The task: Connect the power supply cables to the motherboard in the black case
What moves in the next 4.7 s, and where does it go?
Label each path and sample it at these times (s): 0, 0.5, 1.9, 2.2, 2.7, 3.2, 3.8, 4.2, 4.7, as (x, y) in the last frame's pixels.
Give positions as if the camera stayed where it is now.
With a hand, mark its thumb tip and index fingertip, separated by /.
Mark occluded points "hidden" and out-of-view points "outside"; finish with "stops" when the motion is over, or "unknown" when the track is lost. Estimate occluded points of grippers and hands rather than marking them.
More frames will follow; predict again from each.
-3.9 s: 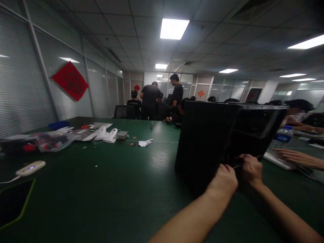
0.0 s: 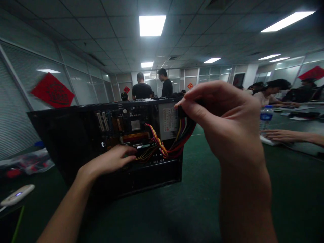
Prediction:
multicolored power supply cable bundle: (167, 144) (154, 151) (145, 154) (142, 154) (136, 155) (136, 157) (134, 158) stops
left hand: (137, 156)/(138, 152) (143, 142)/(144, 130) (135, 146)/(141, 132) (131, 142)/(137, 130) (129, 144)/(133, 140) (130, 151)/(133, 150) (130, 151)/(134, 149) (129, 149)/(134, 148) (129, 147)/(132, 148)
right hand: (180, 105)/(184, 101) (150, 127)/(151, 123) (134, 131)/(137, 124) (136, 128)/(135, 125) (140, 140)/(135, 141) (151, 148)/(146, 147) (141, 150)/(139, 151) (143, 148)/(141, 149) (144, 147)/(141, 148)

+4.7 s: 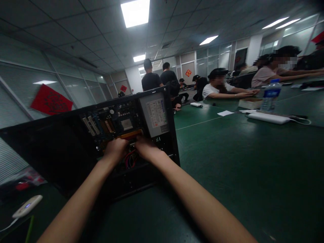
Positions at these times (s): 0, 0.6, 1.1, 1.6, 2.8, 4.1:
left hand: (124, 148)/(128, 149) (130, 144)/(131, 147) (128, 156)/(133, 159) (133, 157)/(136, 157) (131, 155)/(135, 154) (132, 152)/(135, 153)
right hand: (139, 147)/(137, 147) (138, 142)/(134, 143) (138, 146)/(137, 147) (139, 145)/(138, 146) (139, 144)/(138, 145) (141, 143)/(141, 142)

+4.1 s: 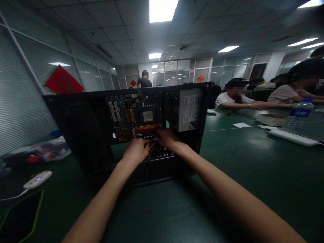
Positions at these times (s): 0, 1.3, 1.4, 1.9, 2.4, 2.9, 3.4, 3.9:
left hand: (148, 145)/(150, 146) (144, 140)/(146, 143) (144, 140)/(146, 143) (144, 139)/(146, 141) (144, 138)/(145, 140) (131, 168)/(123, 168) (133, 173)/(123, 174) (132, 177)/(121, 179)
right hand: (157, 138)/(156, 137) (156, 137)/(155, 139) (155, 137)/(155, 139) (156, 137)/(155, 138) (156, 137)/(155, 139) (159, 166)/(171, 159) (160, 166)/(171, 159) (160, 168)/(172, 160)

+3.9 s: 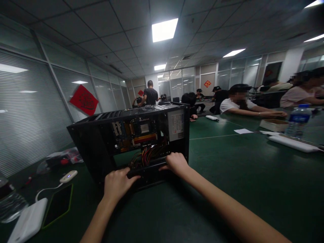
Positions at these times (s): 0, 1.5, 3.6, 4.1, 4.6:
black open computer case: (133, 147) (185, 143) hidden hidden (229, 139)
left hand: (137, 175)/(128, 176) (183, 172)/(173, 170) unknown
right hand: (159, 169)/(169, 163) (202, 161)/(213, 159) unknown

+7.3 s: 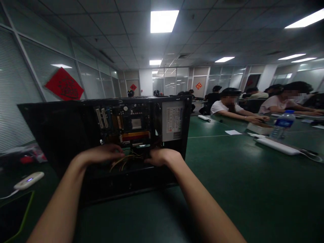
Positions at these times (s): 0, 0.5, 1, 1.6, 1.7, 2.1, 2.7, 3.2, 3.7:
multicolored power supply cable bundle: (137, 157) (137, 157) (133, 154) (137, 165) (135, 162) (144, 157) (144, 149) (152, 156) (152, 154)
left hand: (125, 154)/(122, 157) (110, 160)/(114, 157) (127, 156)/(127, 152) (124, 164)/(123, 162) (125, 166)/(126, 160) (135, 172)/(142, 165) (136, 153)/(140, 145) (146, 151)/(146, 144) (143, 150)/(144, 125)

